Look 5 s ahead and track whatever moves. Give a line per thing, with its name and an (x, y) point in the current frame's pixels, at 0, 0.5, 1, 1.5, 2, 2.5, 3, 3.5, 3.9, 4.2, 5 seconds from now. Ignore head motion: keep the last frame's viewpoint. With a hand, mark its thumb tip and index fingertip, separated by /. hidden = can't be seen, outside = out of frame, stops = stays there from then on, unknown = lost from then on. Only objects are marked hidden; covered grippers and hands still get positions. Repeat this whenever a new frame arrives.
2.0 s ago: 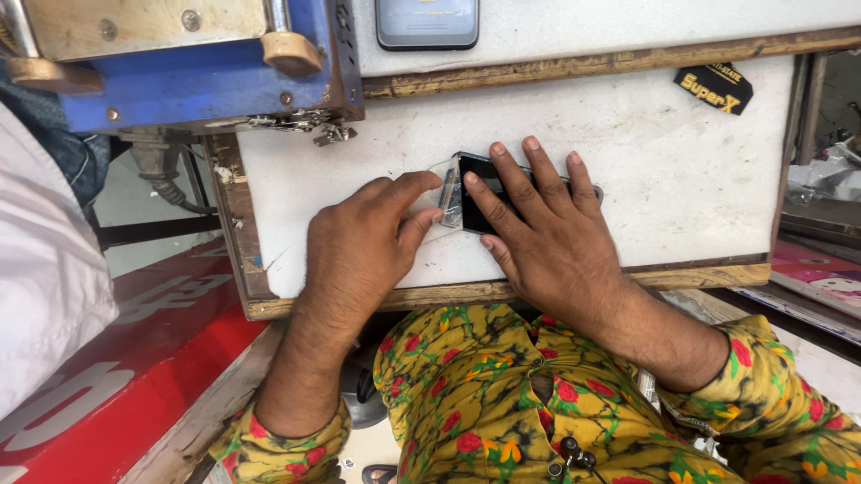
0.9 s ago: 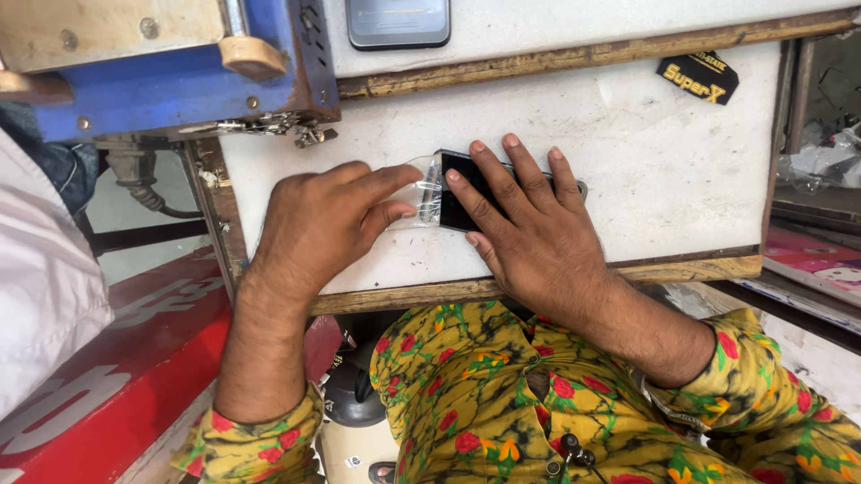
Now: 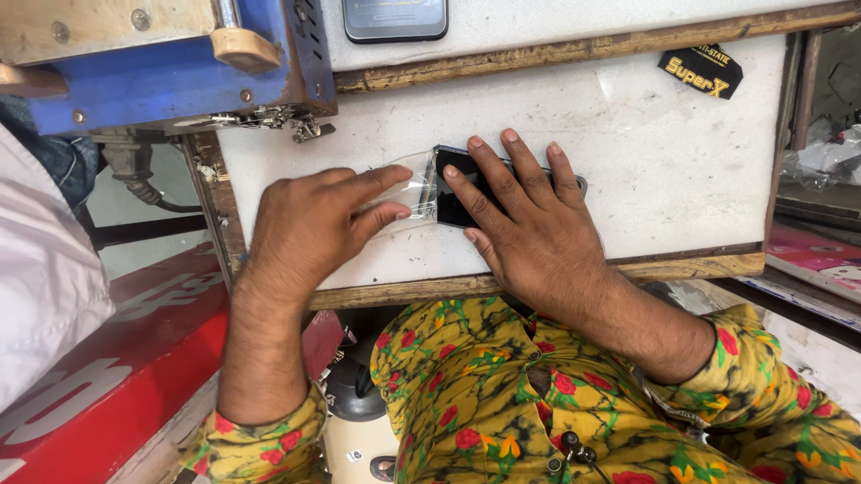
black smartphone with blue frame: (509, 188) (509, 188) (509, 188) (509, 188) (509, 188) (509, 188) (509, 188) (509, 188) (509, 188) (509, 188) (489, 208)
clear plastic film: (402, 194) (391, 184) (388, 193) (386, 195) (382, 186) (372, 201) (355, 194) (363, 177) (369, 168) (368, 172) (346, 192)
left hand: (407, 216)/(405, 172) (396, 206)/(400, 161) (400, 216)/(396, 171) (396, 217)/(391, 173) (389, 211)/(392, 166) (384, 239)/(342, 148) (320, 194)/(307, 186) (315, 167)/(305, 161) (314, 145)/(302, 144) (309, 152)/(299, 153) (292, 190)/(274, 190)
right hand: (469, 237)/(449, 172) (468, 237)/(448, 172) (465, 237)/(447, 173) (468, 236)/(447, 172) (468, 236)/(448, 173) (471, 238)/(450, 172) (467, 238)/(451, 177) (470, 238)/(452, 175) (471, 239)/(452, 176) (474, 240)/(453, 175) (505, 245)/(499, 191)

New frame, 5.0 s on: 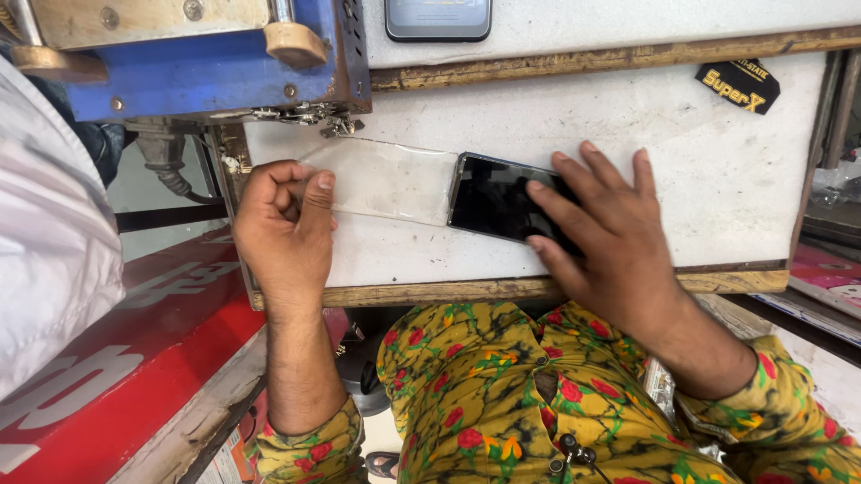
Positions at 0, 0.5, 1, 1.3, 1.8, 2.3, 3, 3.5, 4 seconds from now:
clear plastic film: (381, 180) (384, 180) (384, 181) (380, 186) (447, 201) (431, 212) (426, 197) stops
left hand: (328, 174)/(310, 174) (331, 175)/(317, 174) (323, 178)/(312, 190) (315, 189)/(313, 202) (485, 222)/(418, 153) (437, 209)/(427, 189) (430, 201)/(418, 180) (419, 195)/(414, 177) (431, 204)/(425, 183)
right hand: (536, 243)/(536, 188) (583, 216)/(581, 178) (544, 248)/(554, 187) (524, 256)/(526, 193) (523, 258)/(524, 196) (519, 257)/(530, 183) (517, 256)/(511, 177) (519, 268)/(489, 168) (530, 266)/(491, 172)

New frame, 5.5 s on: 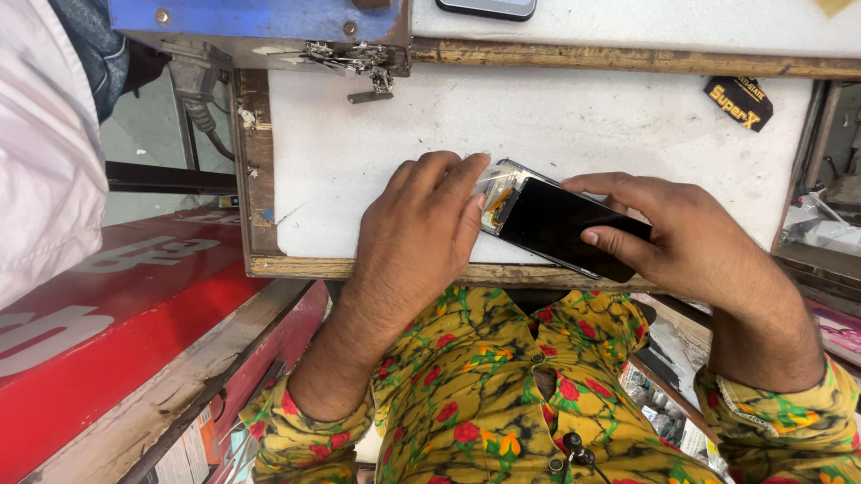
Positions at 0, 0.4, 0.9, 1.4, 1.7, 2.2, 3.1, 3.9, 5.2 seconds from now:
black smartphone with blue frame: (565, 223) (575, 227) (583, 212) (634, 168) (633, 170) (637, 162) (616, 195) (630, 190) (613, 179)
clear plastic film: (490, 190) (493, 202) (518, 183) (597, 160) (625, 180) (586, 180) (573, 203) (589, 220) (568, 195)
left hand: (480, 201)/(482, 155) (498, 223)/(493, 182) (492, 185)/(501, 161) (590, 200)/(664, 144) (622, 247)/(696, 191) (556, 229)/(563, 217) (584, 208)/(570, 117) (572, 196)/(554, 178) (574, 189)/(567, 142)
right hand: (587, 242)/(570, 185) (597, 238)/(578, 180) (609, 242)/(611, 202) (630, 209)/(637, 188) (588, 262)/(599, 69) (588, 252)/(607, 101) (588, 283)/(591, 141) (612, 291)/(613, 132) (615, 259)/(633, 115)

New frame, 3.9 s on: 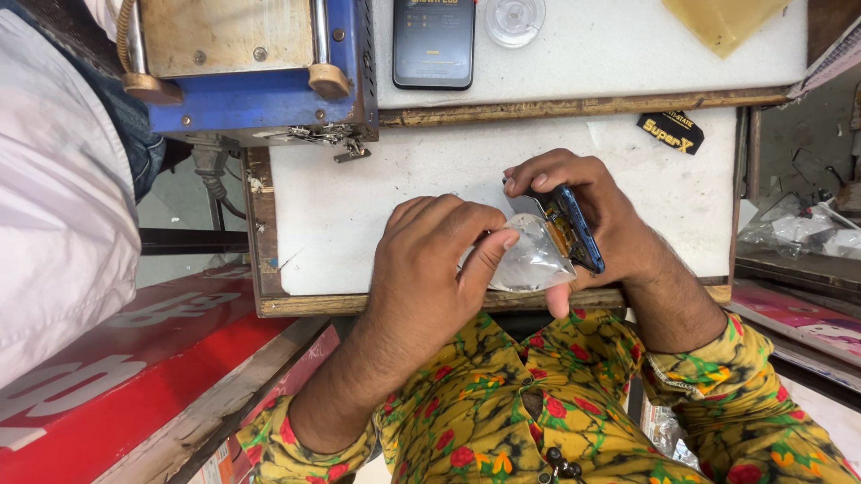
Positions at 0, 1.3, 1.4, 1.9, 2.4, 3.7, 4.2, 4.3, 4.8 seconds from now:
black smartphone with blue frame: (565, 229) (555, 219) (563, 211) (556, 202) (552, 202) (455, 235) (496, 229) stops
clear plastic film: (529, 257) (521, 234) (537, 219) (542, 213) (547, 210) (448, 241) (497, 235) stops
left hand: (512, 238)/(495, 224) (525, 229)/(515, 190) (541, 213)/(532, 175) (538, 216)/(538, 161) (557, 259)/(560, 195) (444, 279)/(466, 203) (485, 274)/(513, 198) stops
right hand: (565, 317)/(543, 182) (562, 288)/(564, 165) (595, 267)/(588, 148) (614, 206)/(621, 176) (598, 211)/(599, 181) (523, 252)/(515, 229) (554, 240)/(550, 218) (558, 245)/(548, 226) (566, 244)/(544, 222)

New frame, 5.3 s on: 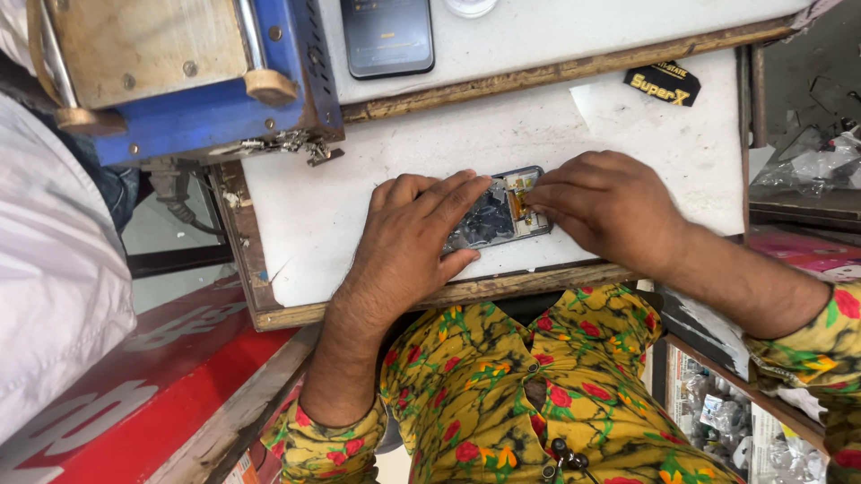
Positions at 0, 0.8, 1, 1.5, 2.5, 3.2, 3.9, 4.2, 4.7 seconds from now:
black smartphone with blue frame: (482, 212) (482, 212) (482, 212) (482, 212) (463, 214) (476, 210) (497, 208) stops
small metal razor blade: (326, 157) (326, 157) (326, 157) (326, 157) (326, 159) (333, 163) (514, 195) stops
left hand: (474, 260)/(483, 177) (472, 263)/(480, 176) (473, 263)/(479, 176) (474, 266)/(480, 177) (326, 179)/(314, 167) (335, 176)/(318, 170) (504, 205)/(503, 188) stops
right hand: (544, 213)/(532, 197) (554, 211)/(518, 207) (556, 215)/(523, 206) (535, 192)/(535, 177) (551, 187)/(543, 177) (547, 193)/(540, 182) (531, 216)/(530, 184) stops

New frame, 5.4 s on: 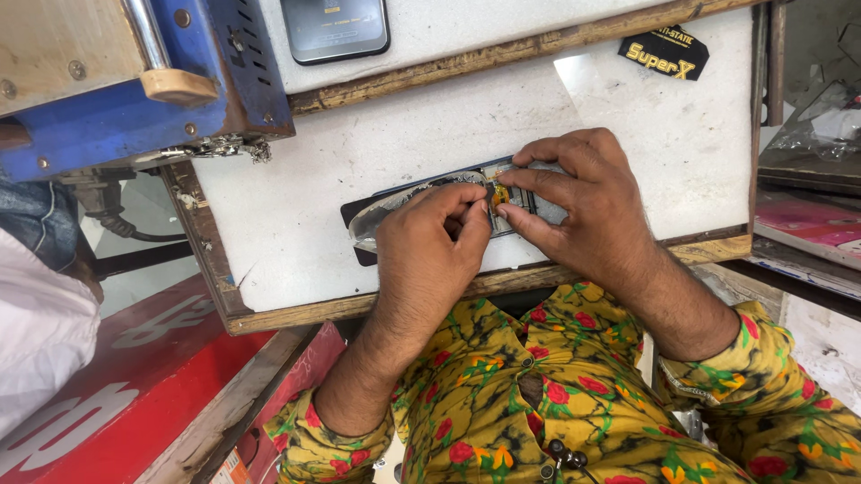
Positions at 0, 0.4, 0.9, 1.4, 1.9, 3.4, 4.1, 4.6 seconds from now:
left hand: (480, 206)/(479, 190) (481, 203)/(479, 192) (482, 202)/(483, 196) (476, 201)/(476, 190) (477, 203)/(478, 192) (475, 204)/(475, 194) (494, 202)/(479, 214) (497, 197)/(487, 205)

